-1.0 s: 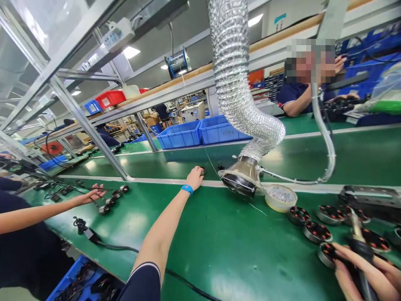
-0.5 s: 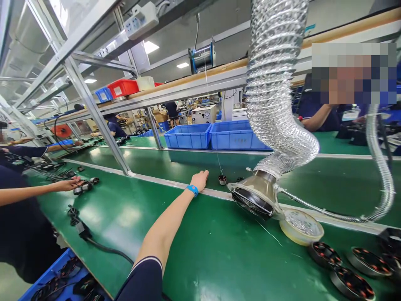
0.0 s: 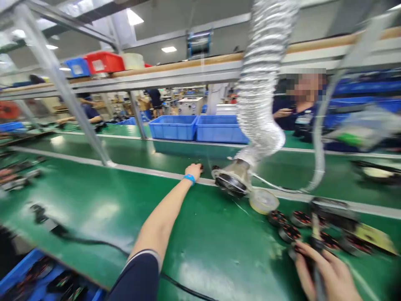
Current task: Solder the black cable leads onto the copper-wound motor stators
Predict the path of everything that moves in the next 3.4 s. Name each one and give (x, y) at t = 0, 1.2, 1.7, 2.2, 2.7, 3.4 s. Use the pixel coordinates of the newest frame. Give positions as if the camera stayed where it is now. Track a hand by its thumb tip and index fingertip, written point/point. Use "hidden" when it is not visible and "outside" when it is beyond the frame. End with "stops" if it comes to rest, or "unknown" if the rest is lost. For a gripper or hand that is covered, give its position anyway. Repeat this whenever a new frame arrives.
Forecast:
soldering iron with black cord: (317, 247) (362, 282) (349, 272) (365, 276) (383, 280) outside
copper-wound motor stator: (200, 168) (217, 173) (200, 168) (193, 165) (190, 166) (187, 167)
left hand: (202, 169)/(201, 168) (213, 200)/(211, 197) (206, 179)/(204, 173) (197, 172)/(197, 171) (188, 170)/(189, 171) (187, 169)/(185, 166)
right hand: (297, 256)/(297, 241) (344, 287)/(341, 271) (332, 276)/(327, 259) unknown

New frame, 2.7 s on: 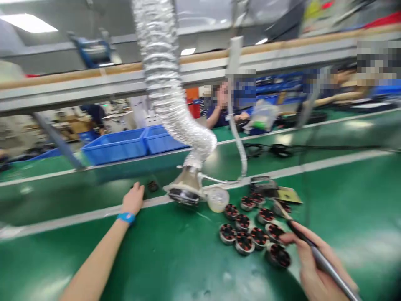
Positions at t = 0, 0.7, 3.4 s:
soldering iron with black cord: (302, 237) (340, 185) hidden
right hand: (310, 240)/(304, 223) (343, 176)/(323, 181) outside

